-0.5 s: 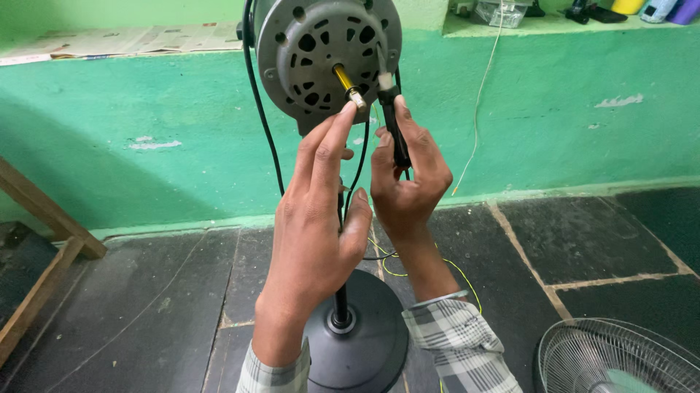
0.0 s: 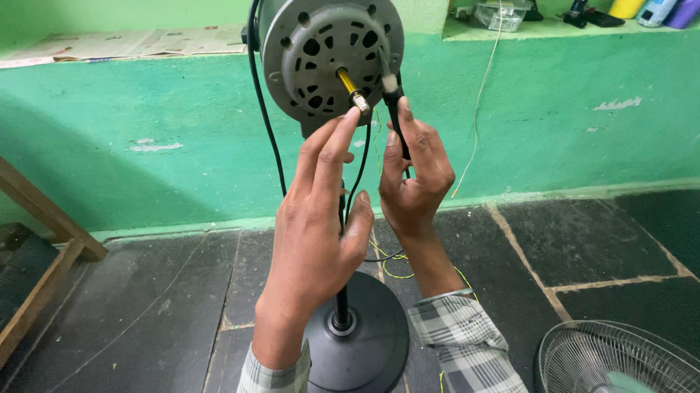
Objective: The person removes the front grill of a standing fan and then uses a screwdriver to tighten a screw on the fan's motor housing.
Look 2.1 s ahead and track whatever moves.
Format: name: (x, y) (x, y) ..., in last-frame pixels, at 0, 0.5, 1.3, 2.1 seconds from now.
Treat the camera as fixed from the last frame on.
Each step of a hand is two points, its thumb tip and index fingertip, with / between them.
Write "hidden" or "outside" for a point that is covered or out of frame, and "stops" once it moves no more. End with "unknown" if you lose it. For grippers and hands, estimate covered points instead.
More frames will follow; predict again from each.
black-handled screwdriver: (395, 112) (402, 118) (400, 86) (403, 88)
right hand: (393, 132)/(404, 99) (403, 143)/(415, 110) (390, 100)/(402, 73) (402, 112)/(411, 74)

